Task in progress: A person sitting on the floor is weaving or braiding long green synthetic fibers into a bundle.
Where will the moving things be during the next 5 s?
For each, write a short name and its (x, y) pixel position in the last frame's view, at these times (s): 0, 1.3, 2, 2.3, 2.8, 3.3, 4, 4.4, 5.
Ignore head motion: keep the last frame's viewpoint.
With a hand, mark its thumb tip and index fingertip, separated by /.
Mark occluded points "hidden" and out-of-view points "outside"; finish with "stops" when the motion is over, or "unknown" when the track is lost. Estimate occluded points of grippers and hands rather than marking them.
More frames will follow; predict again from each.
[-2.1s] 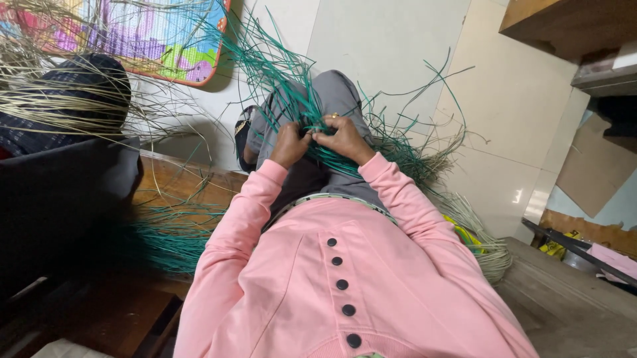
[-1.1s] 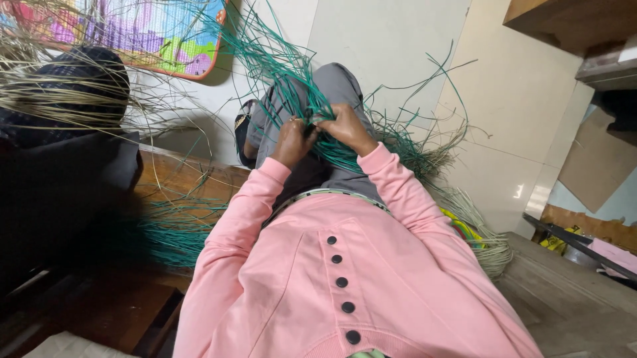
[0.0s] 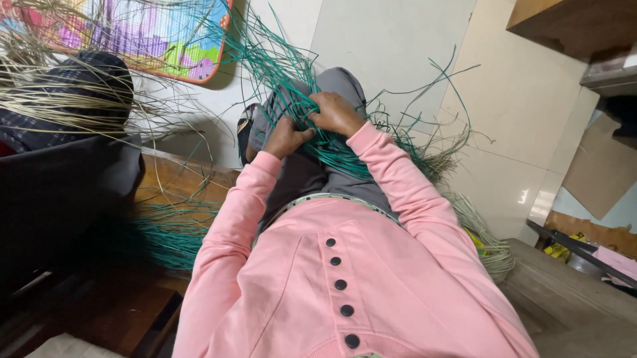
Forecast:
partly woven green fiber bundle: (310, 125) (317, 127) (315, 127) (318, 125) (313, 125) (315, 132) (316, 145) (316, 145) (307, 144)
left hand: (317, 128)/(307, 135) (317, 136)/(313, 128) (312, 137)/(311, 128) (318, 133)/(309, 131) (316, 132)/(308, 131) (314, 120)/(301, 124) (237, 17)/(235, 16) (222, 16)/(219, 32) (293, 168)/(284, 171)
right hand: (310, 110)/(312, 107) (314, 140)/(322, 137) (310, 147)/(318, 136) (312, 136)/(330, 100) (308, 164)/(313, 129) (326, 149)/(325, 135) (355, 181)/(355, 159) (395, 216)/(420, 212) (313, 164)/(302, 146)

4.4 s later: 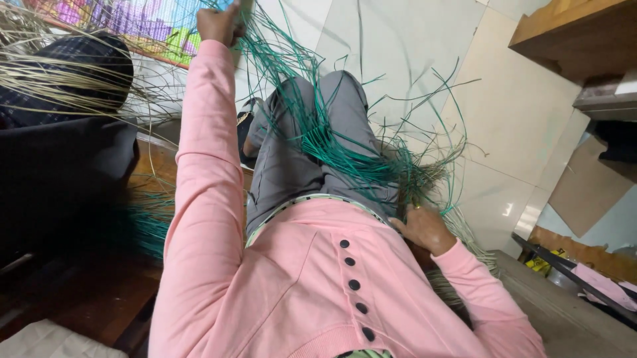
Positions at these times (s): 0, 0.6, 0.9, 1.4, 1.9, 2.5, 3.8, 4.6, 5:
partly woven green fiber bundle: (318, 142) (311, 139) (313, 139) (317, 141) (319, 143) (323, 123) (335, 123) (328, 137) (304, 129)
left hand: (239, 4)/(234, 19) (297, 161)/(287, 163) (299, 138)/(292, 137) (304, 131)/(298, 142) (310, 142)/(306, 140) (305, 116)/(303, 122) (317, 116)/(320, 117) (323, 134)/(315, 134) (296, 132)/(289, 135)
right hand: (391, 217)/(416, 215) (317, 159)/(308, 140) (304, 155)/(307, 153) (428, 141)/(426, 145) (402, 133)/(400, 122) (342, 107)/(352, 92) (326, 147)/(332, 160) (324, 175)/(331, 178) (377, 161)/(384, 169)

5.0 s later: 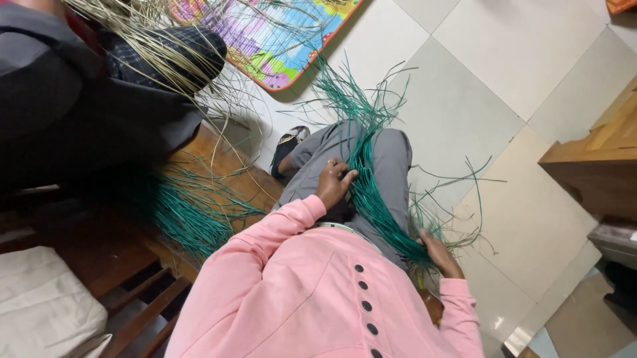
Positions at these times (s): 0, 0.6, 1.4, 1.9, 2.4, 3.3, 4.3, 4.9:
single long green fiber strand: hidden hidden hidden hidden hidden hidden (233, 245) (266, 246)
left hand: (358, 174)/(350, 174) (249, 181)/(245, 174) (214, 244)/(216, 247) (227, 230)/(222, 235) (225, 256)/(222, 263) (250, 290)/(254, 294) (230, 235)/(231, 238) (256, 245)/(258, 248)
right hand: (416, 227)/(417, 236) (425, 211)/(429, 206) (421, 210)/(423, 204) (417, 212)/(420, 204) (417, 208)/(421, 202) (418, 208)/(421, 201) (360, 192)/(358, 180) (270, 235)/(267, 232)

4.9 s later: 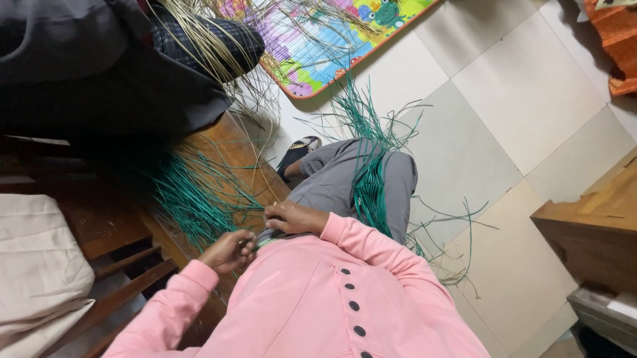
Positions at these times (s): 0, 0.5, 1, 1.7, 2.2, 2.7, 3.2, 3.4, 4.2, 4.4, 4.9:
single long green fiber strand: (261, 237) (272, 228) (428, 209) (360, 205) (375, 208) (379, 185) (364, 181) (364, 178) (371, 170) (352, 160) (309, 154)
left hand: (252, 234)/(252, 239) (256, 215)/(255, 224) (239, 223)/(237, 222) (353, 213)/(353, 213) (364, 214)/(359, 220) (328, 173)/(333, 179) (355, 185)/(358, 180) (358, 181)/(359, 181) (314, 163)/(317, 171) (269, 130)/(276, 139) (133, 91)/(142, 93)
right hand: (268, 226)/(266, 223) (297, 221)/(296, 225) (584, 210)/(589, 208) (361, 213)/(356, 208) (385, 208)/(384, 205) (429, 200)/(428, 199) (401, 185)/(409, 169) (364, 182)/(363, 172) (422, 181)/(421, 182) (435, 196)/(435, 196) (451, 215)/(451, 220)

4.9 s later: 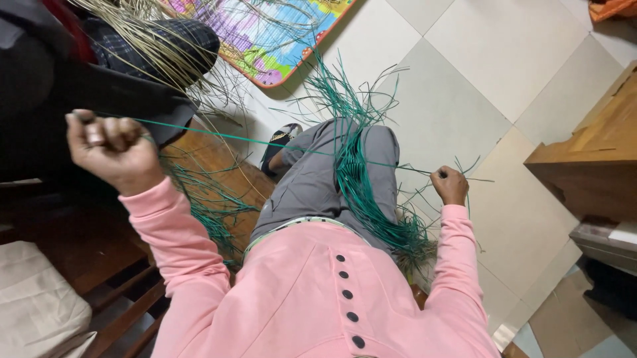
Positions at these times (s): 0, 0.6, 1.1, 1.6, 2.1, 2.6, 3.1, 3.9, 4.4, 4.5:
single long green fiber strand: (279, 145) (110, 92) (359, 156) (370, 155) (371, 136) (360, 137) (373, 162) (365, 164) (377, 164) (379, 161)
left hand: (69, 120)/(79, 119) (158, 115)/(162, 109) (355, 172)/(359, 161) (368, 156)/(366, 159) (321, 110)/(319, 118) (250, 77)/(249, 87) (371, 157)/(368, 157) (377, 164)/(377, 165) (336, 118)/(346, 128) (317, 103)/(326, 111)
right hand: (437, 175)/(438, 180) (454, 174)/(451, 178) (363, 159)/(362, 149) (373, 162)/(369, 160) (428, 168)/(426, 170) (484, 201)/(484, 204) (392, 164)/(393, 160) (377, 165)/(380, 176) (408, 185)/(411, 194) (433, 195)/(436, 203)

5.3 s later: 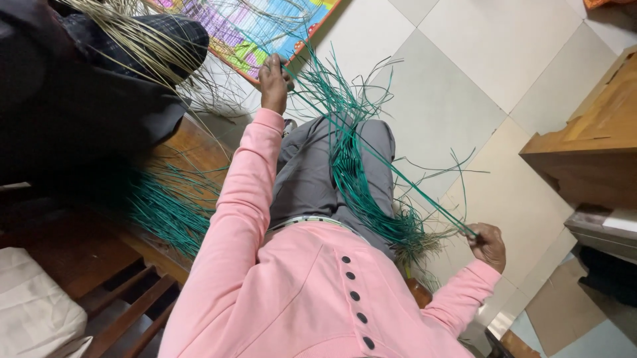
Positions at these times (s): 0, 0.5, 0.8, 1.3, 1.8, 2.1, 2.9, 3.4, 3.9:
partly woven green fiber bundle: (346, 163) (346, 163) (346, 163) (346, 163) (361, 173) (360, 170) (362, 170) (368, 172) (370, 170)
single long green fiber strand: (378, 156) (379, 158) (381, 147) (364, 168) (360, 170) (358, 168) (361, 168) (374, 168) (367, 174)
left hand: (272, 53)/(283, 62) (253, 45)/(266, 54) (256, 28)/(265, 34) (361, 156)/(359, 158) (354, 178)/(351, 167) (348, 173)/(349, 169) (351, 168)/(349, 166) (357, 168)/(356, 169) (362, 170)/(361, 172)
right hand: (483, 228)/(474, 232) (509, 251)/(494, 251) (505, 240)/(506, 234) (366, 178)/(367, 177) (368, 170)/(368, 168) (366, 170)/(368, 168) (374, 169)/(375, 167) (397, 172)/(398, 169) (370, 180)/(369, 179)

